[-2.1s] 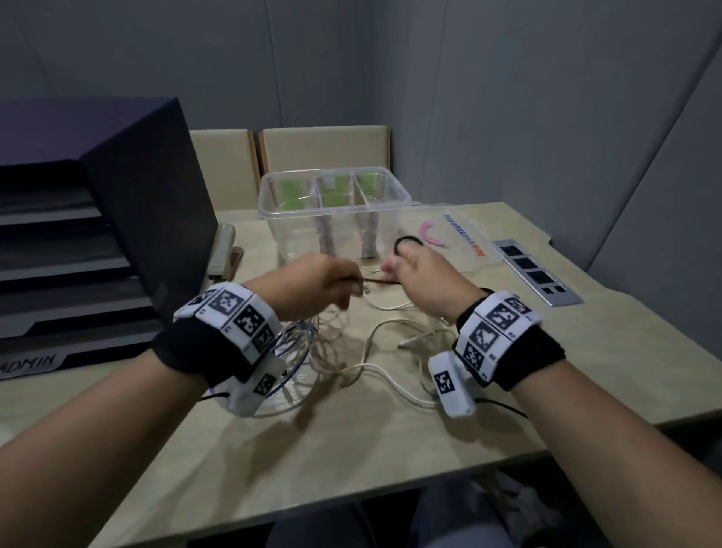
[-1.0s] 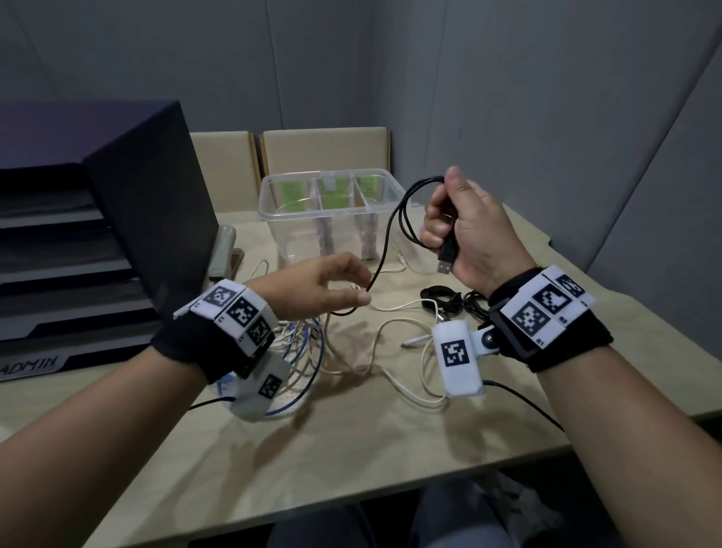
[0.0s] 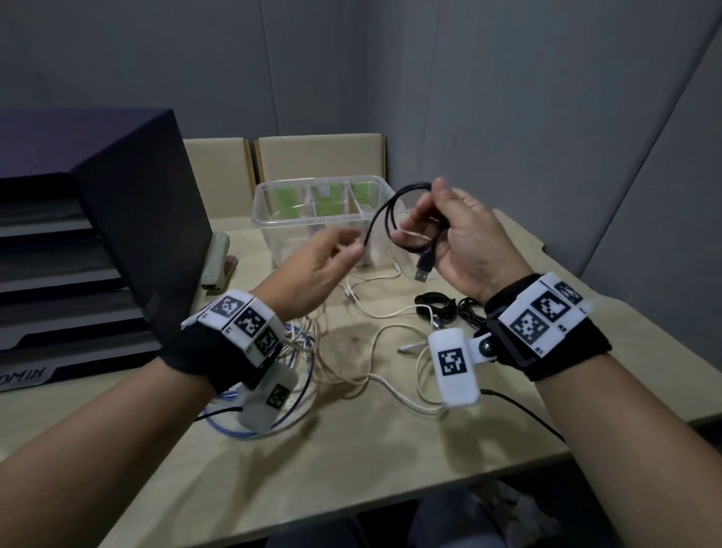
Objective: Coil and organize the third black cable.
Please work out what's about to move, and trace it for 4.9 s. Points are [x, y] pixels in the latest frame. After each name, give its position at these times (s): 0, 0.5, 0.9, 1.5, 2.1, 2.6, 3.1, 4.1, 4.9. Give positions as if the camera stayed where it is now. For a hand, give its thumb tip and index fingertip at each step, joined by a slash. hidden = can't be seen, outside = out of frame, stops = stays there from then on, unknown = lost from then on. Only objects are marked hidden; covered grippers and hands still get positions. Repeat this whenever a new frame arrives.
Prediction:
black USB cable: [406, 215] [389, 242] [390, 244] [391, 257] [379, 247] [387, 259] [404, 251] [416, 272] [427, 257]
left hand: [363, 244]/[363, 229] [365, 220]/[376, 246] [375, 214]/[366, 240] [383, 228]/[368, 253] [363, 216]/[354, 243] [374, 231]/[367, 261] [384, 219]/[387, 250] [397, 224]/[390, 232] [364, 216]/[369, 216]
right hand: [437, 180]/[422, 206] [407, 214]/[397, 230] [404, 233]/[385, 230] [401, 258]/[393, 255] [403, 253]/[404, 249] [411, 245]/[418, 237] [414, 244]/[414, 238] [430, 271]/[427, 279] [448, 249]/[439, 252]

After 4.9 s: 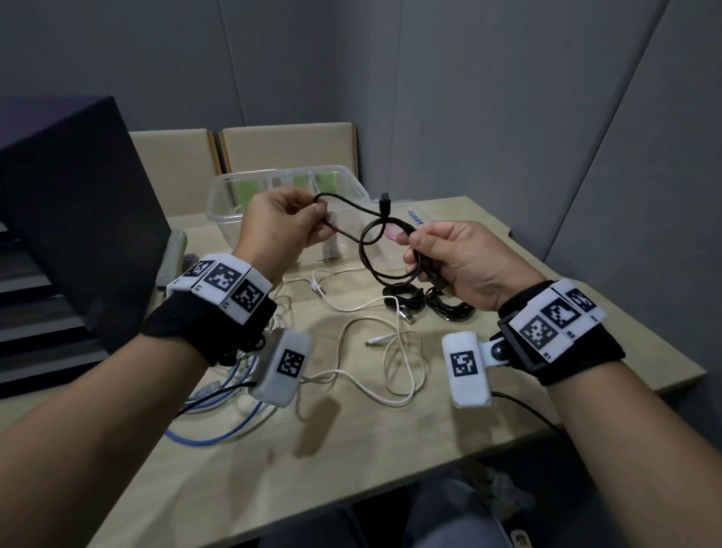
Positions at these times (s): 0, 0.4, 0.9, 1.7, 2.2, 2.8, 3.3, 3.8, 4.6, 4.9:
black USB cable: [387, 247] [383, 235] [384, 233] [394, 227] [390, 228] [392, 233] [382, 242] [381, 247] [385, 255] [372, 236]
left hand: [320, 207]/[325, 207] [352, 235]/[363, 240] [372, 243]/[385, 242] [378, 320]/[378, 307] [347, 240]/[333, 238] [370, 261]/[370, 264] [378, 241]/[375, 227] [378, 224]/[373, 224] [364, 226]/[360, 248] [349, 207]/[341, 228]
right hand: [408, 238]/[399, 242] [400, 229]/[396, 235] [403, 228]/[399, 232] [412, 213]/[411, 216] [409, 224]/[404, 228] [412, 218]/[412, 222] [401, 235]/[410, 222] [386, 250]/[390, 238] [413, 223]/[417, 229] [424, 219]/[421, 230]

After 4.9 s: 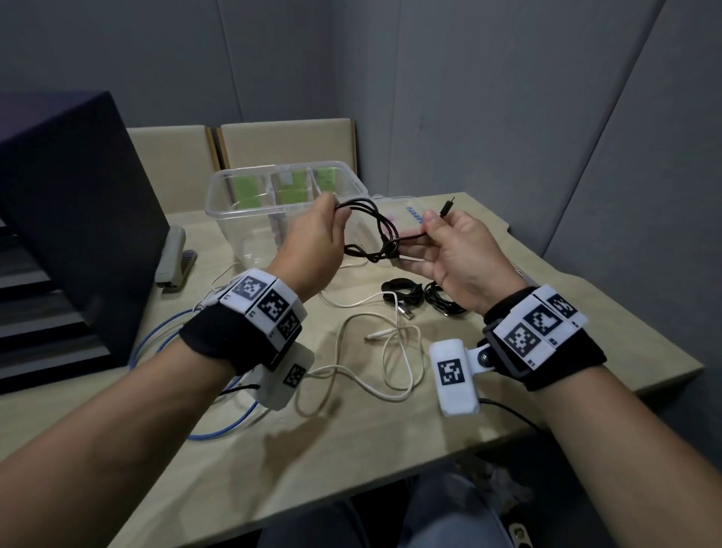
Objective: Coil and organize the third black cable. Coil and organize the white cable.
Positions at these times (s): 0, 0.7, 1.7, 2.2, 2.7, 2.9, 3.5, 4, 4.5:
black USB cable: [370, 232] [385, 259] [382, 260] [384, 256] [372, 271] [387, 271] [439, 299] [456, 333] [451, 330]
white USB cable: [377, 356] [377, 356] [377, 356] [377, 356] [377, 356] [377, 356] [396, 362] [387, 326] [379, 265]
left hand: [347, 203]/[340, 223] [373, 222]/[364, 226] [369, 209]/[366, 251] [371, 210]/[380, 257] [377, 224]/[365, 259] [388, 217]/[384, 264] [410, 300]/[392, 323] [376, 297]/[367, 310] [369, 241]/[363, 247]
right hand: [423, 215]/[419, 225] [395, 226]/[380, 239] [388, 242]/[395, 234] [405, 236]/[380, 252] [402, 259]/[390, 262] [401, 264]/[397, 265] [458, 295]/[454, 286] [471, 316]/[468, 317] [388, 258]/[391, 269]

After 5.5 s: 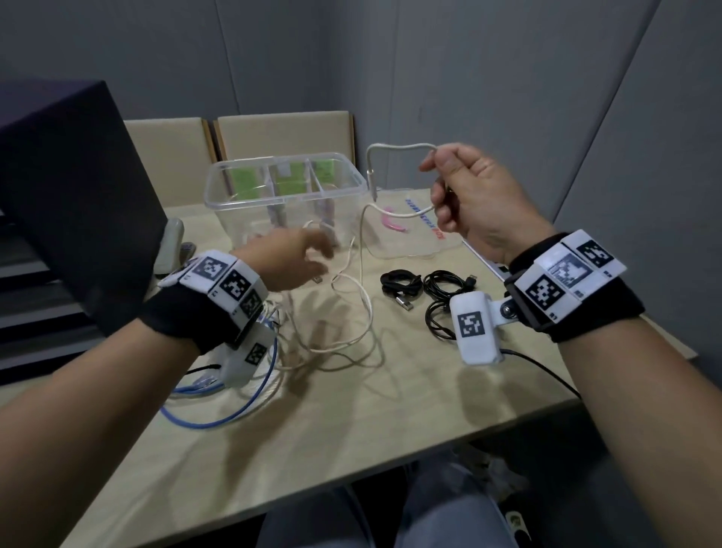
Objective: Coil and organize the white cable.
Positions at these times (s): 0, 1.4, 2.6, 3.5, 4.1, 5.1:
white USB cable: [365, 243] [383, 191] [409, 224] [398, 207] [402, 214] [416, 195]
tangle of blue and white cables: [220, 390] [220, 390] [220, 390] [220, 390] [271, 387] [268, 398]
left hand: [328, 265]/[333, 256] [347, 167]/[337, 188] [384, 260]/[390, 252] [366, 245]/[362, 253] [362, 251]/[363, 263] [342, 295]/[341, 306]
right hand: [436, 152]/[424, 167] [444, 220]/[447, 231] [444, 182]/[430, 203] [423, 178]/[425, 215] [386, 219]/[381, 242] [426, 162]/[413, 188]

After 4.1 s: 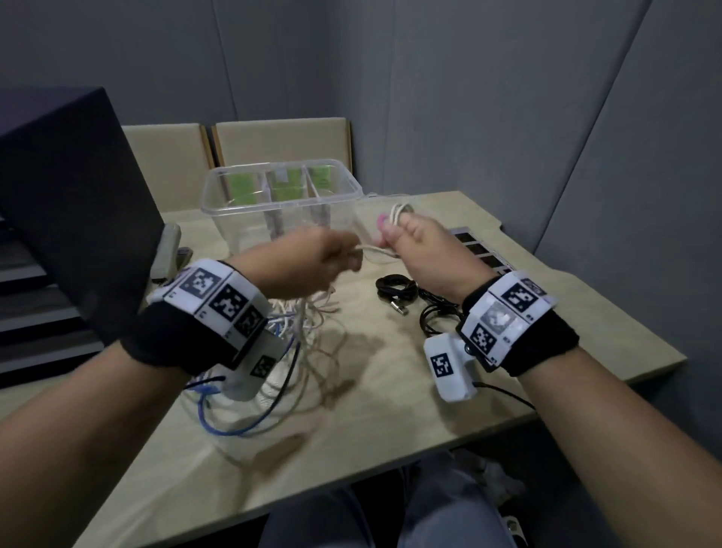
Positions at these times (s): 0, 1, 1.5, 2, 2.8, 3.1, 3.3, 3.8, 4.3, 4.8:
white USB cable: [395, 220] [407, 202] [411, 194] [416, 206] [386, 248] [391, 248] [382, 252] [382, 249] [383, 251] [389, 236]
tangle of blue and white cables: [265, 390] [262, 400] [258, 410] stops
left hand: [356, 256]/[358, 268] [337, 300]/[336, 310] [362, 226]/[372, 227] [374, 289]/[371, 296] [375, 228]/[394, 234] [379, 227]/[388, 250] [370, 211]/[375, 243] [369, 216]/[378, 236] [355, 222]/[358, 225] [393, 236]/[392, 236]
right hand: [380, 225]/[376, 248] [418, 169]/[406, 195] [437, 152]/[427, 179] [404, 217]/[407, 235] [394, 204]/[396, 241] [398, 206]/[406, 241] [382, 220]/[392, 251] [393, 230]/[391, 247] [394, 238]/[389, 250] [402, 221]/[394, 234]

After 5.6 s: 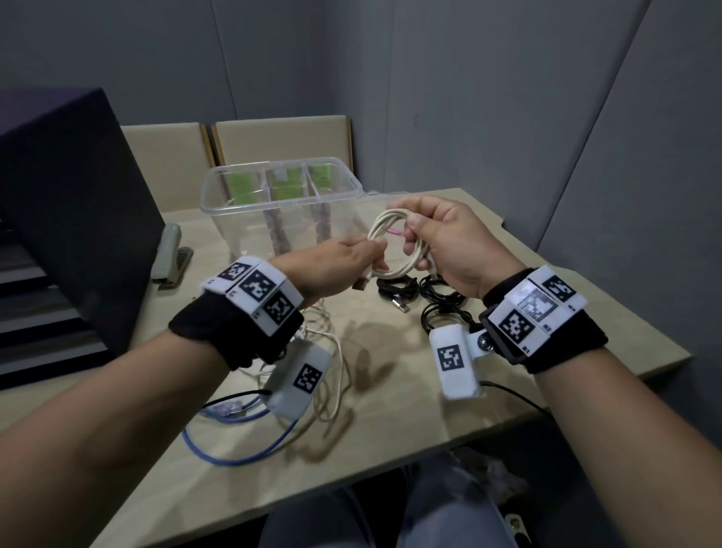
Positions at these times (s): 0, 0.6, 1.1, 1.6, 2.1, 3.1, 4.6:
white USB cable: [395, 243] [397, 250] [400, 251] [386, 263] [383, 251] [395, 225] [381, 232]
left hand: [386, 237]/[388, 269] [397, 246]/[369, 251] [383, 254]/[381, 260] [366, 285]/[352, 276] [360, 248]/[347, 242] [377, 251]/[372, 225] [370, 241]/[379, 242]
right hand: [407, 215]/[386, 210] [399, 207]/[403, 229] [404, 210]/[404, 227] [396, 256]/[384, 246] [402, 247]/[385, 246] [408, 224]/[402, 214] [375, 261]/[386, 264]

